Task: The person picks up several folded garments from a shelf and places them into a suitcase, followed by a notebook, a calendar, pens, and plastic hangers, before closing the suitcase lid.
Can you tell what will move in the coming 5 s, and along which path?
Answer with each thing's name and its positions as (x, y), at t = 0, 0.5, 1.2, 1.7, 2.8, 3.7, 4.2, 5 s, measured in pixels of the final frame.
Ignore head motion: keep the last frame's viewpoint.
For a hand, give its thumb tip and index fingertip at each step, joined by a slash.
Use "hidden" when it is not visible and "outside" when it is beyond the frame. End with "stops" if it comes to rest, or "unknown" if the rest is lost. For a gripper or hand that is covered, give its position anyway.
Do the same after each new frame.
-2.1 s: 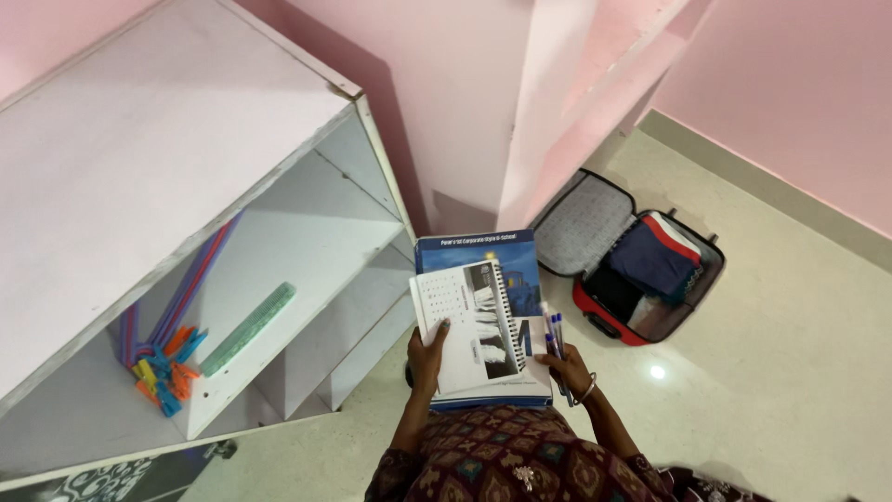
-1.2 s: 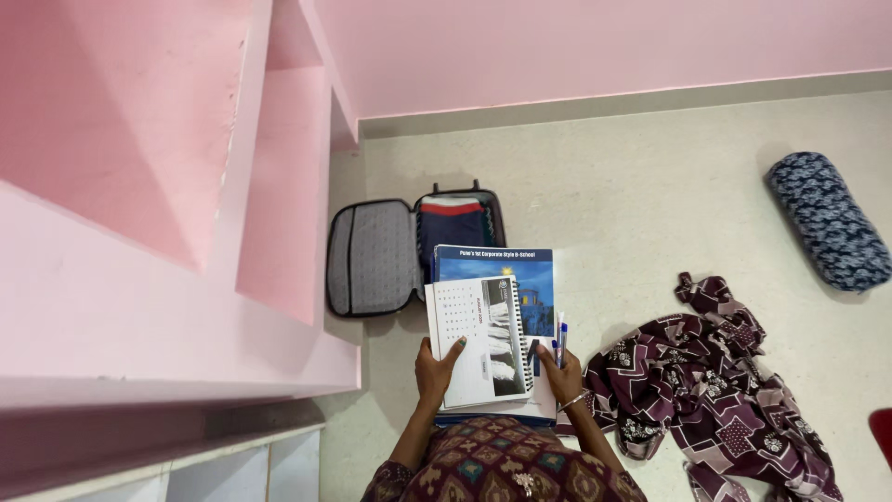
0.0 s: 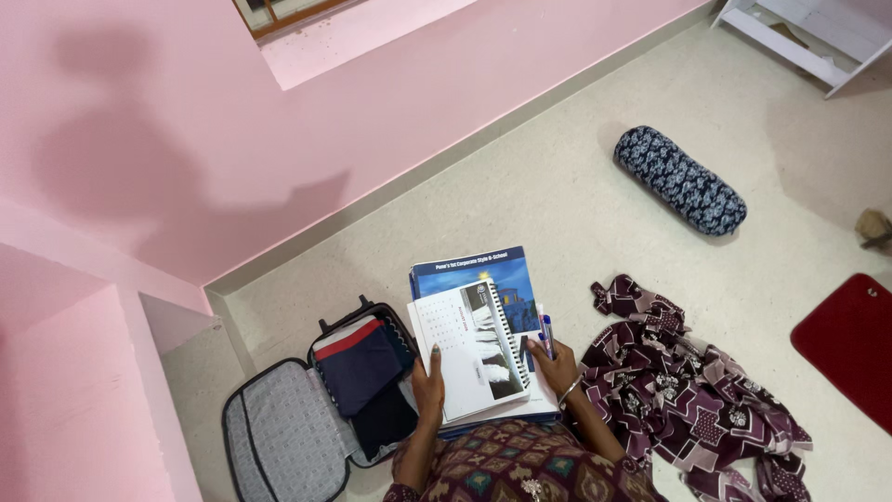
stack of blue books with spiral calendar: (478, 342) (486, 253) (419, 182) (382, 184) (397, 313) (322, 373) (331, 374) (339, 402)
blue and white pens: (546, 336) (541, 230) (460, 146) (395, 137) (346, 294) (283, 381) (296, 394) (305, 417)
left hand: (437, 351)/(434, 353) (449, 268)/(455, 279) (391, 206)/(400, 223) (375, 214)/(371, 218) (428, 318)/(431, 323) (336, 356)/(343, 367) (339, 347)/(348, 360) (351, 379)/(360, 388)
right hand: (528, 342)/(534, 359) (530, 241)/(535, 252) (455, 159)/(464, 168) (393, 148)/(410, 148) (360, 291)/(356, 275) (291, 371)/(285, 375) (301, 381)/(295, 383) (307, 404)/(303, 407)

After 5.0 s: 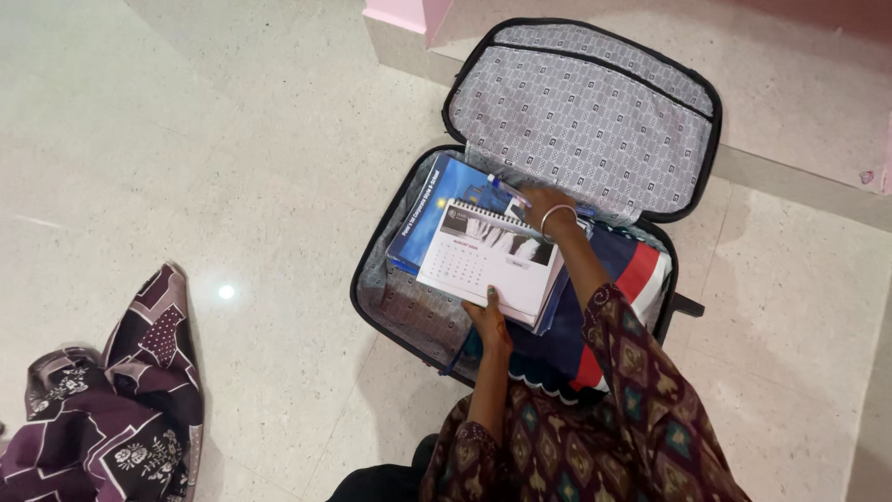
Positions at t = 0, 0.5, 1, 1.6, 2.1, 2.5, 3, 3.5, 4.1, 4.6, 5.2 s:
stack of blue books with spiral calendar: (482, 247) (534, 268) (554, 294) (560, 306) (553, 311) (557, 312) (557, 311) (554, 311) (564, 263) stops
blue and white pens: (510, 191) (593, 229) (599, 308) (629, 273) (599, 262) (606, 244) (621, 229) (621, 272) (424, 251) (405, 256) (372, 265)
left hand: (494, 289)/(471, 289) (505, 307)/(488, 294) (512, 281)/(502, 260) (534, 298)/(500, 265) (534, 307)/(501, 263) (534, 309)/(503, 263) (530, 309)/(504, 263) (533, 302)/(503, 253) (417, 261)/(410, 250) (405, 278)/(396, 261) (435, 258)/(439, 245)
right hand: (524, 208)/(526, 203) (590, 251)/(598, 244) (601, 330)/(615, 317) (622, 292)/(635, 272) (603, 293)/(615, 273) (620, 272)/(624, 250) (626, 263)/(633, 256) (601, 277)/(600, 277) (409, 256)/(412, 243) (405, 296)/(404, 279) (435, 277)/(432, 268)

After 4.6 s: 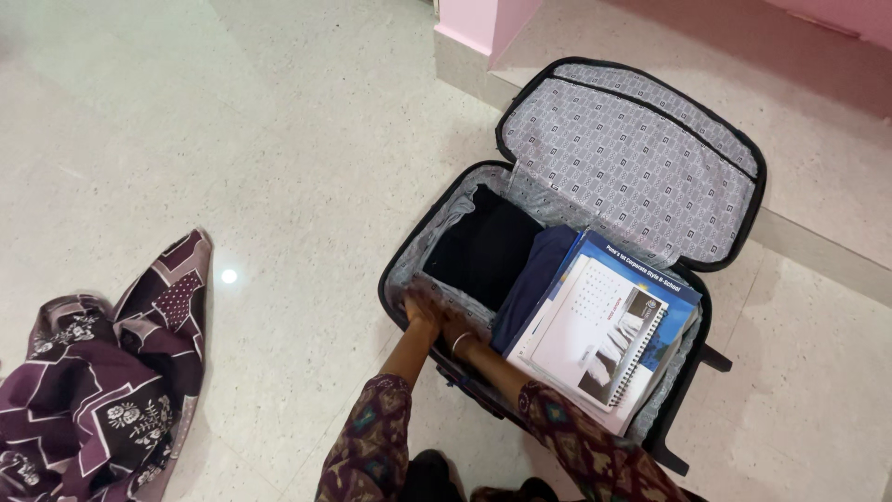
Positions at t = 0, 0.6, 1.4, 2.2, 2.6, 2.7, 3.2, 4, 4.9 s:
blue and white pens: (451, 294) (428, 305) hidden hidden hidden hidden hidden hidden hidden
left hand: (441, 312)/(433, 293) (499, 309)/(502, 295) unknown
right hand: (438, 330)/(438, 312) (492, 325)/(488, 315) (337, 480)/(331, 400) outside outside outside outside outside outside

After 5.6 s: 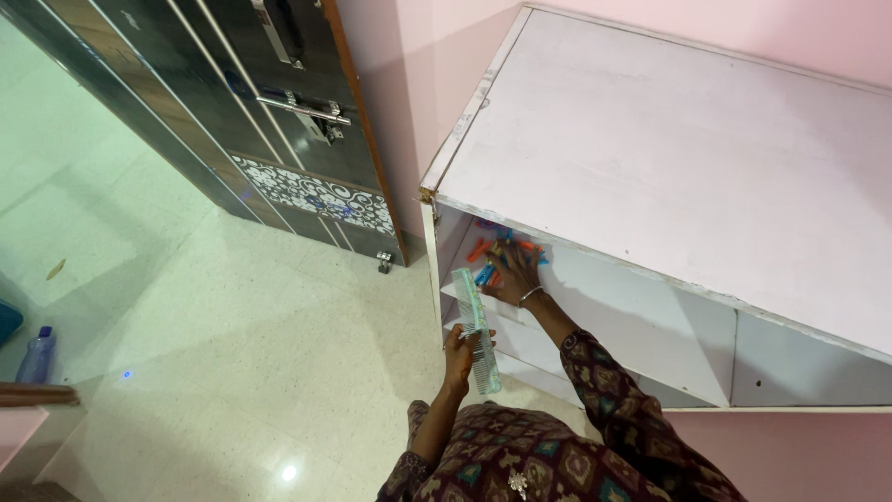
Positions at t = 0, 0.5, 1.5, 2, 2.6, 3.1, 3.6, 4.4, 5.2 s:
pale green comb: (477, 330) (481, 336) (462, 334) (477, 319) (615, 442) outside outside outside outside
bunch of yellow, blue and orange clothespins: (492, 265) (507, 265) (519, 266) (520, 303) (616, 468) outside outside outside outside
left hand: (478, 332)/(475, 330) (480, 336)/(480, 335) (464, 337)/(466, 334) (480, 323)/(482, 317) (622, 444)/(611, 424) outside outside outside outside
right hand: (479, 292)/(486, 253) (492, 297)/(499, 277) (518, 277)/(530, 260) (519, 313)/(529, 303) (609, 477)/(617, 468) outside outside outside outside

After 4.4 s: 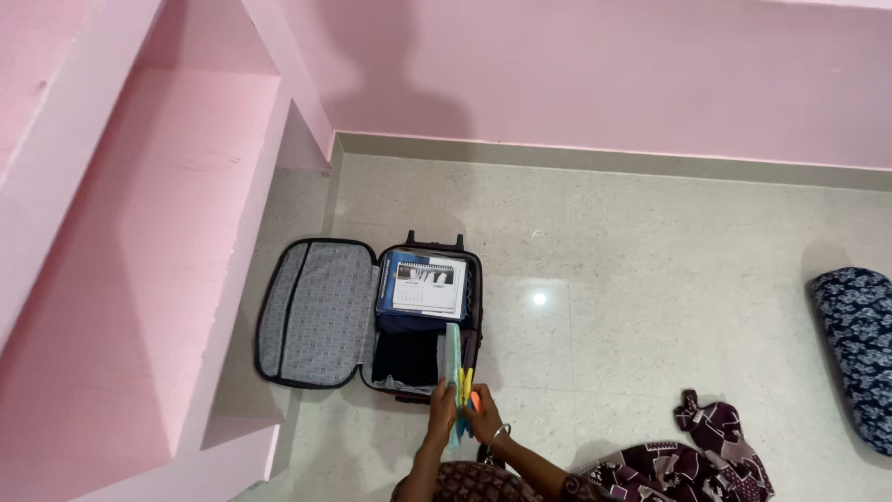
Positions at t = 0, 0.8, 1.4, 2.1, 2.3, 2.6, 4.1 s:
pale green comb: (453, 374) (459, 345) (464, 353) stops
bunch of yellow, blue and orange clothespins: (467, 395) (472, 355) (475, 358) (467, 356) (464, 355) (465, 357) (457, 371)
left hand: (453, 379)/(461, 372) (458, 348)/(457, 350) (464, 362)/(462, 361) (460, 358)/(463, 354) (462, 358)/(463, 356) (461, 363)/(463, 363) outside
right hand: (459, 403)/(463, 389) (463, 354)/(473, 349) (466, 362)/(474, 352) (466, 361)/(473, 349) (467, 354)/(474, 345) (465, 354)/(473, 350) outside

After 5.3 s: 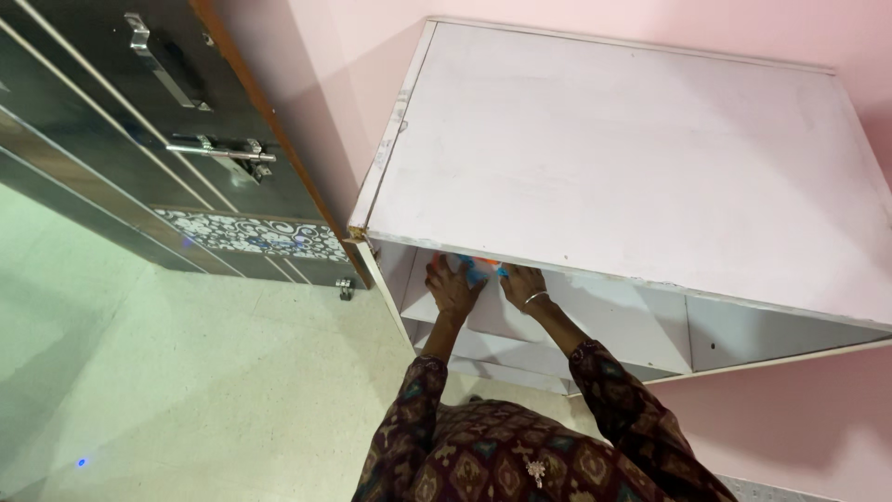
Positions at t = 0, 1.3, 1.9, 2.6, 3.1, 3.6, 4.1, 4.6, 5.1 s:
bunch of blue and orange clothespins: (472, 268) (482, 263) outside outside outside outside outside outside outside
left hand: (484, 280)/(464, 255) (464, 267)/(468, 258) outside/(649, 496) outside outside outside outside outside outside
right hand: (504, 275)/(505, 261) (486, 273)/(495, 258) outside outside outside outside outside outside outside

